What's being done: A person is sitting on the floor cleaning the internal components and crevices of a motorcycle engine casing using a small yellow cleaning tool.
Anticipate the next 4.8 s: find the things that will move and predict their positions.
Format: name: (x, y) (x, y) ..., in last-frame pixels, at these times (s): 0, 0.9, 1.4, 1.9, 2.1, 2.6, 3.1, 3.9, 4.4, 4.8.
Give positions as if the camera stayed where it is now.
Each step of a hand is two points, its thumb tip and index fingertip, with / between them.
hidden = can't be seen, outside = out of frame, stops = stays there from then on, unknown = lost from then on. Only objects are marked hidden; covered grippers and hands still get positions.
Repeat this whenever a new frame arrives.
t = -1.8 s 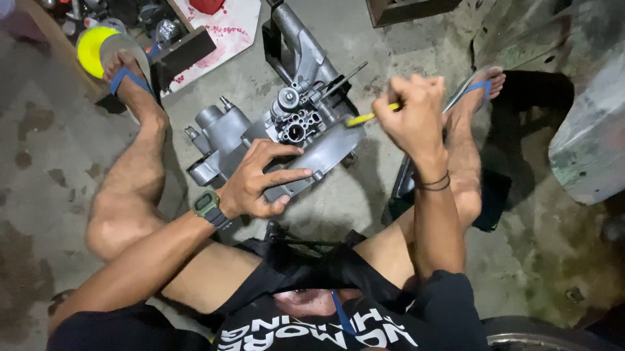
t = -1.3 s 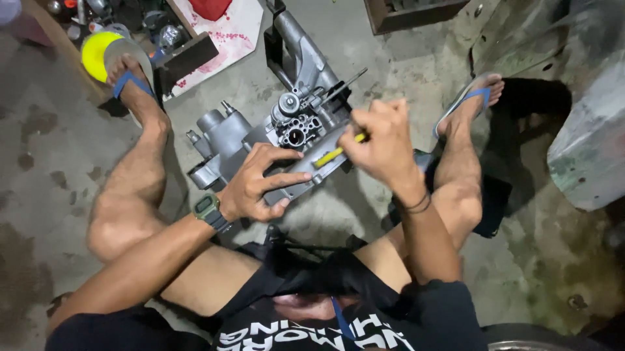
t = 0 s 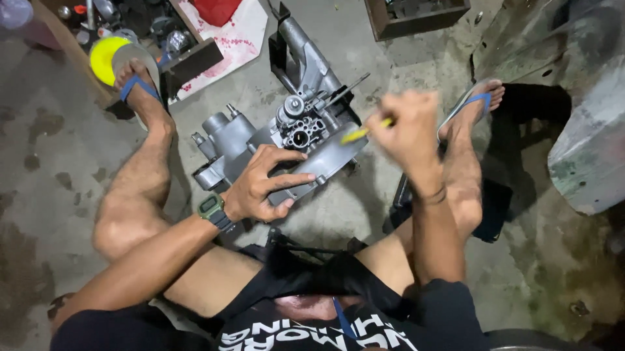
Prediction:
yellow cleaning brush: (387, 123) (372, 133) (372, 138) (393, 118) (364, 142) (388, 126) (394, 118) (359, 145) (394, 116) (374, 135)
right hand: (375, 115)/(387, 122) (361, 124)/(375, 131) (363, 128)/(373, 135) (383, 112)/(396, 122) (353, 135)/(367, 144) (380, 118)/(391, 124) (382, 110)/(396, 120) (348, 137)/(361, 145) (384, 108)/(398, 118) (364, 124)/(376, 132)

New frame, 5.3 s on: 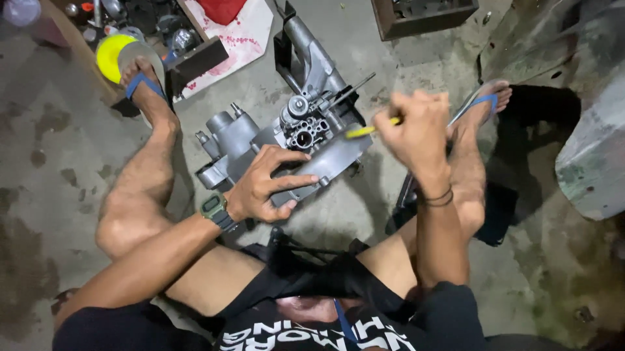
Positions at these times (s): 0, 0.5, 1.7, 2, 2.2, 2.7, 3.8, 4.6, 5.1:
yellow cleaning brush: (394, 122) (369, 140) (368, 143) (367, 145) (400, 119) (380, 133) (379, 136) (394, 120) (365, 140)
right hand: (382, 114)/(397, 123) (358, 130)/(374, 141) (356, 134)/(370, 145) (354, 137)/(369, 150) (387, 110)/(400, 119) (368, 125)/(380, 133) (367, 129)/(380, 138) (382, 112)/(398, 124) (354, 131)/(366, 141)

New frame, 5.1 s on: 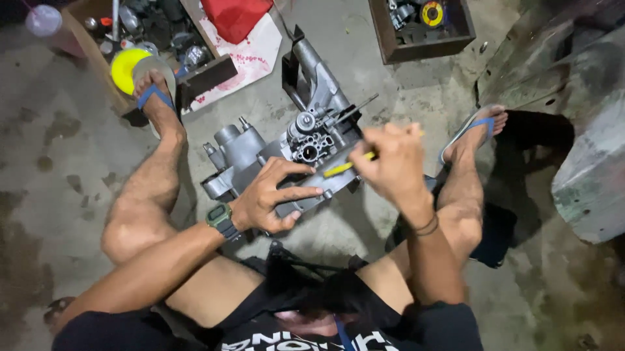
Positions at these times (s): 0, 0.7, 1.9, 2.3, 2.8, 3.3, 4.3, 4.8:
yellow cleaning brush: (370, 155) (395, 139) (396, 149) (415, 173) (422, 247) (427, 294) (400, 136) (377, 157)
left hand: (299, 214)/(320, 192) (301, 214)/(322, 191) (303, 221)/(325, 197) (308, 215)/(330, 191) (391, 303)/(421, 302) (177, 309)/(192, 299) (311, 224)/(328, 193) (308, 219)/(318, 196)
right hand: (359, 146)/(370, 156) (384, 131)/(397, 141) (383, 142)/(396, 152) (401, 167)/(417, 175) unknown

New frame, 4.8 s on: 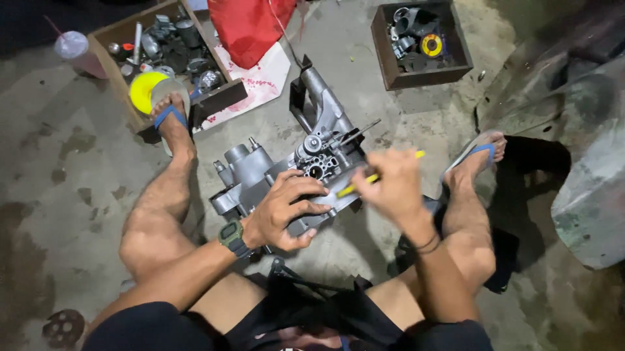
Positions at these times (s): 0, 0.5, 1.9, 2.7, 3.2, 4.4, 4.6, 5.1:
yellow cleaning brush: (381, 175) (381, 174) (406, 165) (400, 171) (381, 182) (378, 191) (363, 201) (385, 187)
left hand: (316, 232)/(326, 210) (317, 229)/(324, 211) (315, 227)/(320, 209) (327, 223)/(333, 196) (336, 216)/(333, 203) (319, 214)/(326, 208) (317, 213)/(326, 206) (320, 217)/(326, 205)
right hand: (362, 168)/(379, 175) (358, 166)/(373, 176) (377, 165)/(389, 174) (377, 165)/(389, 177) (366, 173)/(377, 184) (359, 181)/(371, 198) (345, 191)/(358, 207) (358, 184)/(367, 201)

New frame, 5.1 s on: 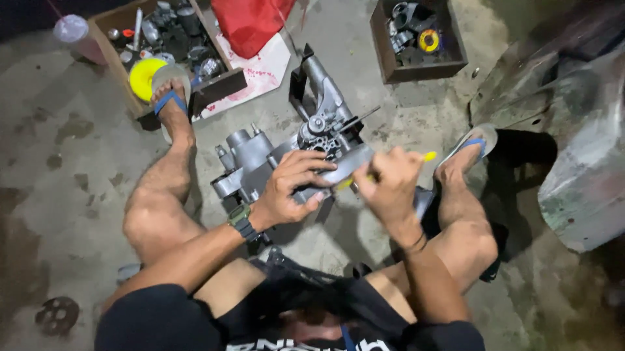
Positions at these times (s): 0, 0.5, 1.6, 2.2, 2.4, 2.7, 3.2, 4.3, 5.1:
yellow cleaning brush: (387, 172) (384, 171) (383, 154) (377, 149) (372, 152) (373, 148) (362, 154) (406, 149) (397, 160)
left hand: (324, 198)/(329, 188) (315, 192)/(330, 188) (321, 187)/(328, 166) (310, 170)/(324, 157) (309, 170)/(321, 157) (305, 172)/(317, 156) (304, 171)/(314, 155) (329, 182)/(329, 152) (333, 193)/(334, 181)
right hand: (360, 169)/(369, 184) (361, 164)/(371, 179) (357, 155)/(367, 162) (346, 161)/(358, 160) (343, 160)/(357, 158) (340, 166)/(351, 160) (335, 166)/(346, 158) (377, 148)/(390, 154) (375, 148)/(387, 161)

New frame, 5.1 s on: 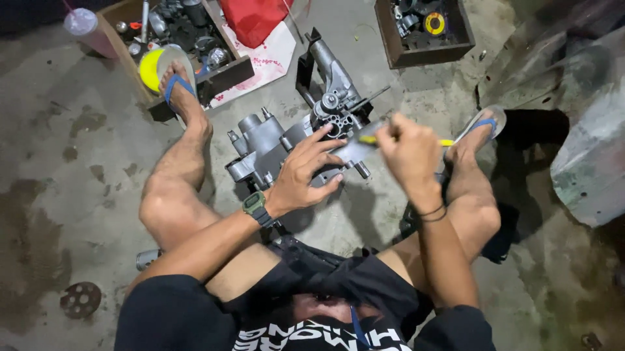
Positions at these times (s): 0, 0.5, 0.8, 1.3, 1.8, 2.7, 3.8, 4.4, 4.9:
yellow cleaning brush: (406, 141) (401, 149) (410, 147) (395, 163) (413, 151) (418, 136) (389, 118) (375, 137) (375, 128)
left hand: (343, 175)/(344, 163) (335, 183)/(336, 153) (323, 194)/(326, 156) (319, 197)/(323, 160) (319, 200)/(322, 165) (318, 196)/(322, 165) (321, 192)/(324, 160) (321, 194)/(324, 161) (321, 194)/(319, 147)
right hand: (383, 130)/(396, 143) (384, 134)/(395, 145) (393, 131)/(403, 146) (379, 141)/(391, 151) (384, 136)/(394, 148) (383, 125)/(397, 135) (356, 128)/(365, 123) (347, 146)/(362, 140) (342, 142)/(351, 136)

